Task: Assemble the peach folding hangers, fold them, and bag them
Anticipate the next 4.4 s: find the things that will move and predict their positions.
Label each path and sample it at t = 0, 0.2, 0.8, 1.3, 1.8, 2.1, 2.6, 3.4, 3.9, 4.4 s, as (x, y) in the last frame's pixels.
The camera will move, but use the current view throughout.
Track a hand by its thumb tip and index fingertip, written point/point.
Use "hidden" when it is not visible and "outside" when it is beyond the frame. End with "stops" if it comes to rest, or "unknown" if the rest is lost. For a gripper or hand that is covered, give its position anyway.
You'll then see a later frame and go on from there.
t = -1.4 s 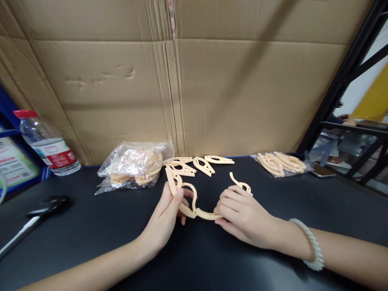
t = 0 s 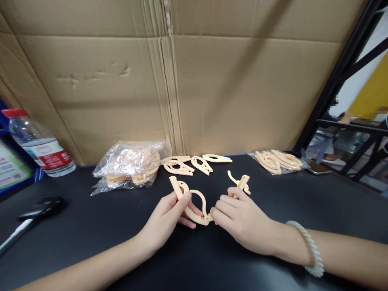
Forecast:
peach hanger half with hook: (186, 205) (185, 205) (181, 201) (181, 202) (180, 202) (180, 203) (180, 205) (187, 215) (189, 225) (190, 211)
curved peach hanger arm: (235, 196) (235, 195) (225, 180) (224, 187) (223, 178) stops
small wavy peach hanger clip: (237, 181) (237, 181) (237, 181) (237, 181) (237, 182) (234, 173) stops
left hand: (197, 192)/(198, 210) (197, 191)/(196, 207) (189, 184)/(186, 200) (189, 183)/(187, 200) (190, 184)/(186, 198) (191, 184)/(187, 198) (188, 184)/(186, 201) (198, 193)/(199, 203) (204, 202)/(206, 202) (197, 197)/(198, 200)
right hand: (220, 211)/(220, 221) (219, 213)/(219, 221) (226, 197)/(217, 203) (233, 197)/(225, 205) (244, 187)/(238, 184) (241, 184)/(240, 182) (232, 191)/(229, 194) (223, 227)/(200, 220) (218, 227)/(202, 206) (217, 208)/(206, 195)

